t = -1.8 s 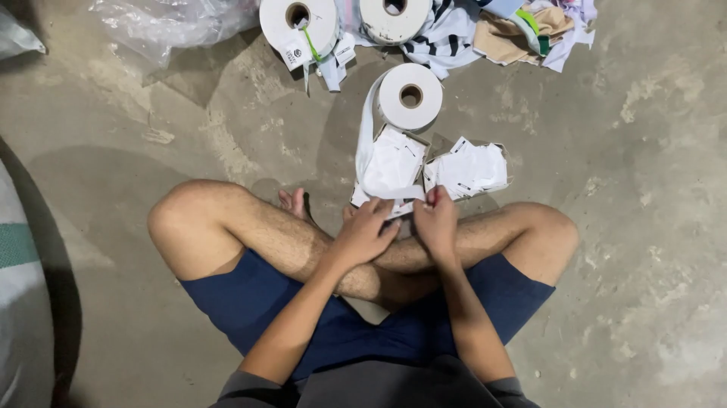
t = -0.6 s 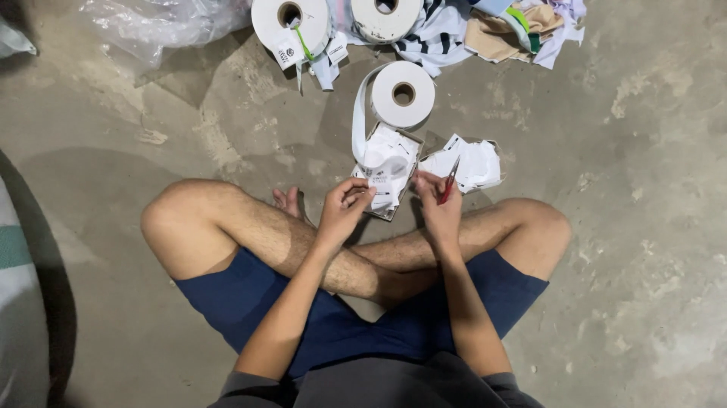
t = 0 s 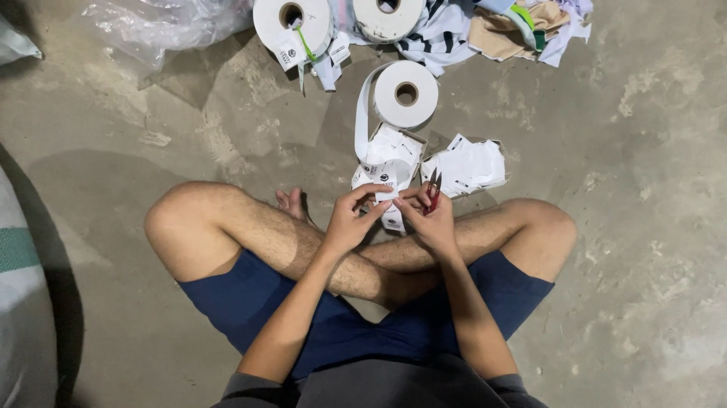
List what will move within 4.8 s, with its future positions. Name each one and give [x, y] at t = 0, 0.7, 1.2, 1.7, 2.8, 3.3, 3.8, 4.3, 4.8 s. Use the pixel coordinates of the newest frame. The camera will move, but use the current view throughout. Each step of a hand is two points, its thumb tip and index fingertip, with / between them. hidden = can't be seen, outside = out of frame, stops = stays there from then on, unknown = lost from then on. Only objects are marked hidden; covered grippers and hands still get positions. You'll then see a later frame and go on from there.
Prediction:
red-handled thread snips: [433, 190] [419, 211] [426, 218] [414, 221] stops
long white printed label strip: [385, 185] [385, 190] [393, 193] [401, 200] stops
left hand: [392, 203]/[390, 185] [391, 209]/[394, 188] [400, 217]/[401, 193] [402, 226]/[407, 203] [402, 226]/[409, 200] [402, 226]/[411, 202] [403, 227]/[411, 201] [405, 229]/[413, 203] [403, 233]/[411, 209]
right hand: [397, 200]/[425, 206] [424, 215]/[414, 209] [420, 217]/[413, 213] [416, 223]/[410, 216] [416, 224]/[412, 219] stops

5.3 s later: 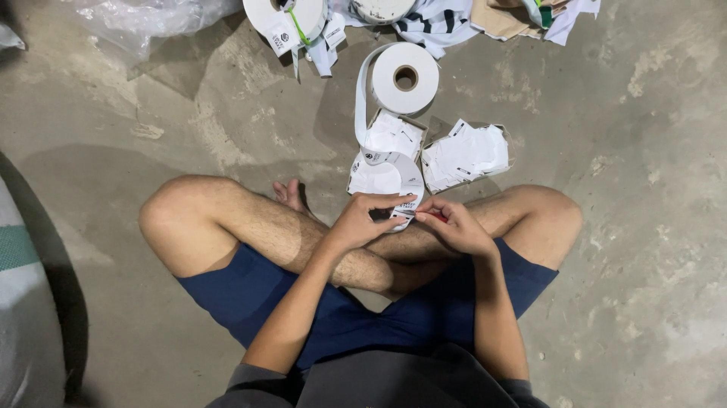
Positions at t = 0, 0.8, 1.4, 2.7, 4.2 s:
red-handled thread snips: [420, 214] [456, 182] [453, 128] [385, 189] [437, 202]
long white printed label strip: [409, 188] [392, 157] [402, 131] [312, 136] [382, 173]
cut white printed label: hidden [412, 224] [379, 181] hidden [463, 172]
left hand: [410, 222]/[417, 197] [412, 238]/[423, 217] [377, 177]/[367, 167] [297, 152]/[291, 147] [385, 193]/[387, 169]
right hand: [416, 216]/[412, 212] [415, 189]/[441, 195] [430, 149]/[452, 152] [390, 193]/[389, 188] [422, 197]/[428, 205]

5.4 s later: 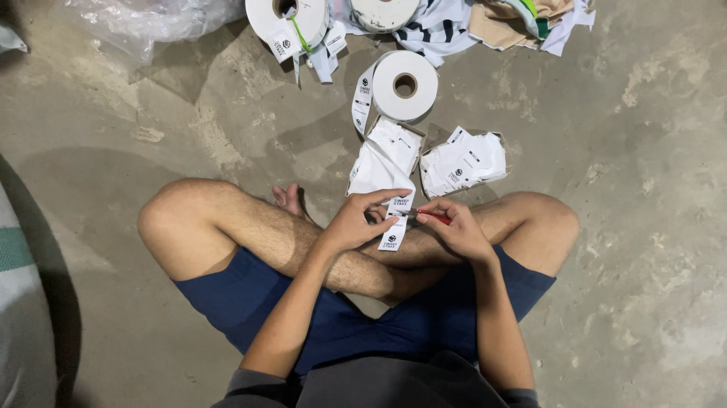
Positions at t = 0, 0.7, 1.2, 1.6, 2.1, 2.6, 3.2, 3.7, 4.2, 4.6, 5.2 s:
red-handled thread snips: [423, 214] [425, 216] [424, 217] [425, 218] [425, 219] [427, 222] [426, 219] [429, 222] [454, 196] [475, 186] [426, 180]
long white printed label strip: [399, 199] [401, 200] [401, 201] [403, 203] [404, 203] [407, 205] [405, 199] [410, 203] [388, 172] [355, 151] [366, 164]
cut white printed label: hidden hidden hidden hidden hidden hidden hidden hidden [396, 219] [418, 200] [392, 191]
left hand: [393, 221]/[406, 191] [393, 224]/[406, 194] [393, 224]/[405, 195] [394, 227]/[409, 197] [395, 228]/[409, 198] [399, 230]/[413, 199] [395, 226]/[409, 193] [399, 230]/[414, 199] [394, 217]/[397, 177] [362, 179]/[367, 162] [367, 187]/[358, 150]
right hand: [417, 217]/[414, 211] [418, 218]/[417, 213] [419, 218]/[417, 214] [417, 220]/[416, 216] [418, 221]/[417, 217] [415, 222]/[414, 216] [421, 220]/[419, 215] [415, 222]/[414, 219] [444, 199]/[433, 213] [434, 191]/[462, 203] [405, 171]/[423, 192]

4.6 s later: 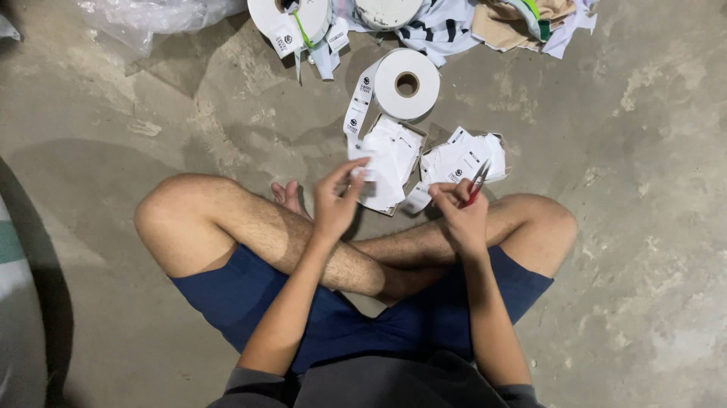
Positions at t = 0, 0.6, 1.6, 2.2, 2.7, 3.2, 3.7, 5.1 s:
red-handled thread snips: [476, 185] [427, 177] [416, 177] [407, 176] [417, 174] [403, 177] [494, 170] hidden
long white printed label strip: [357, 147] [367, 161] [319, 142] [348, 143] [350, 144] [354, 145] [359, 147] [352, 145]
cut white printed label: [418, 198] [393, 188] [385, 190] [382, 190] [397, 166] [382, 174] hidden hidden
left hand: [364, 175]/[368, 159] [368, 184]/[360, 147] [305, 160]/[297, 152] [342, 168]/[335, 156] [345, 169]/[329, 152] [348, 172]/[338, 153] [363, 179]/[343, 149] [343, 165]/[333, 152]
right hand: [435, 189]/[462, 201] [406, 168]/[424, 190] [395, 190]/[414, 187] [385, 192]/[406, 187] [407, 170]/[411, 183] [398, 187]/[399, 175] [489, 166]/[488, 172] [389, 125]/[407, 114]

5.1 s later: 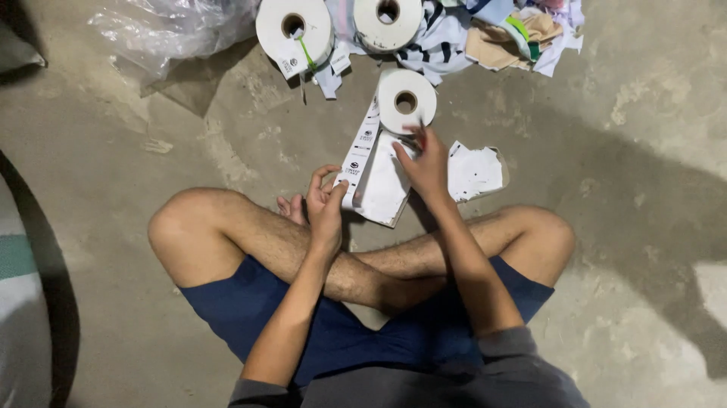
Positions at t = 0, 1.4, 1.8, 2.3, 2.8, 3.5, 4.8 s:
red-handled thread snips: hidden [455, 138] [455, 189] [459, 190] [436, 221] [439, 230] [440, 230]
white roll of printed labels: [406, 102] [424, 87] stops
long white printed label strip: [356, 162] [380, 188] [396, 191] [400, 182] [393, 182] [405, 193] [407, 194]
left hand: [347, 181]/[337, 168] [381, 235]/[381, 227] [409, 243]/[416, 226] [403, 224]/[406, 198] [395, 216]/[397, 188] [406, 227]/[419, 203] [409, 229]/[423, 207]
right hand: [390, 142]/[407, 133] [430, 139]/[447, 150] [416, 200]/[444, 204] [424, 190]/[444, 199] [432, 224]/[425, 217] [431, 230]/[424, 223] [433, 229]/[426, 223]

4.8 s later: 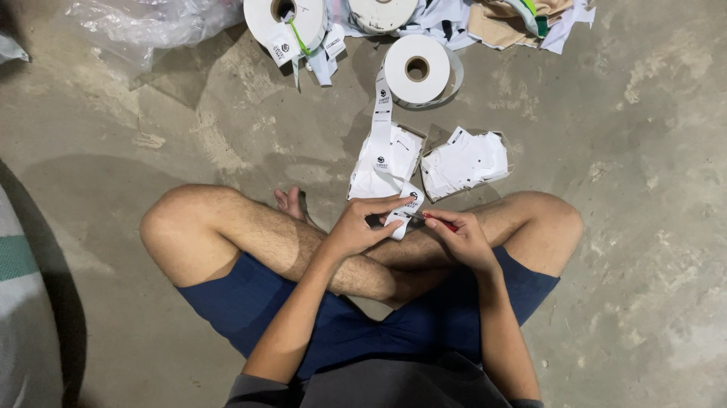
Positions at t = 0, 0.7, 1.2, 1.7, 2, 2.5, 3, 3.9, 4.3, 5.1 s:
red-handled thread snips: [435, 221] [435, 221] [435, 222] [435, 222] [435, 222] [434, 222] [434, 223] [436, 226] [456, 201] [404, 190]
long white printed label strip: [399, 186] [399, 186] [400, 187] [401, 187] [401, 187] [401, 187] [401, 187] [402, 189] [394, 181] [323, 129]
cut white printed label: hidden hidden hidden hidden hidden hidden hidden hidden [399, 224] [395, 191]
left hand: [402, 222]/[415, 198] [403, 223]/[415, 200] [402, 224]/[414, 200] [404, 224]/[416, 201] [403, 224]/[415, 201] [404, 226]/[418, 202] [405, 228]/[418, 205] [408, 230]/[422, 206] [404, 226]/[412, 194] [309, 173]/[277, 151]
right hand: [428, 220]/[421, 213] [427, 220]/[420, 212] [427, 221]/[420, 214] [428, 221]/[420, 213] [428, 220]/[421, 215] [426, 222]/[418, 216] [427, 222]/[418, 217] [420, 224]/[412, 218] [436, 200]/[427, 213] [382, 194]/[390, 192]

